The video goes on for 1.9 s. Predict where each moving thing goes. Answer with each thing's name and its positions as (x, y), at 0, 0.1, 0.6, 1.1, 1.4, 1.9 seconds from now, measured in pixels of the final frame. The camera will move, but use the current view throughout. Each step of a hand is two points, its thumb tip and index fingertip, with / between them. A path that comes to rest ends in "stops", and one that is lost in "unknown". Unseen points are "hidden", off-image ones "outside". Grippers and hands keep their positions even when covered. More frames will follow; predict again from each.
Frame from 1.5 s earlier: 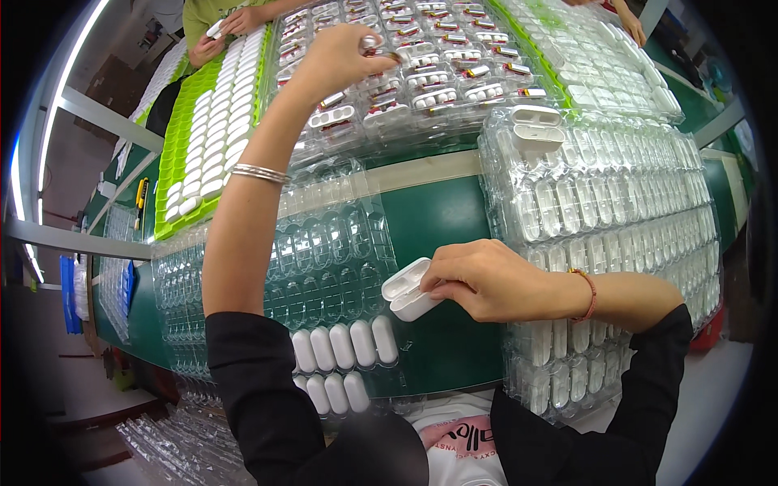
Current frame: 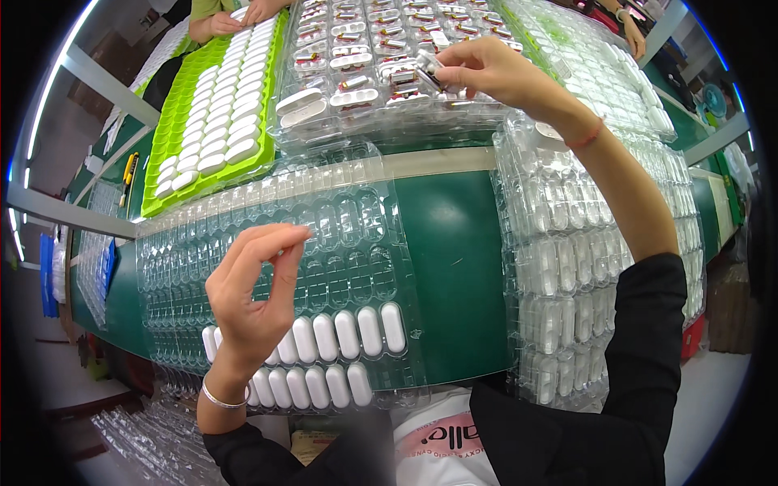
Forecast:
white case insert with battery and circuit board: (430, 72) (420, 108) (418, 234) (424, 273) (395, 270) (401, 283)
left hand: (292, 244)/(301, 231) (309, 241)/(316, 219) (411, 258)/(398, 210) (419, 293)/(413, 251) (399, 301)/(383, 272) (396, 306)/(380, 288)
right hand: (438, 83)/(435, 84) (430, 101)/(416, 124) (434, 229)/(417, 252) (435, 255)/(421, 297) (435, 289)/(402, 268) (433, 299)/(409, 279)

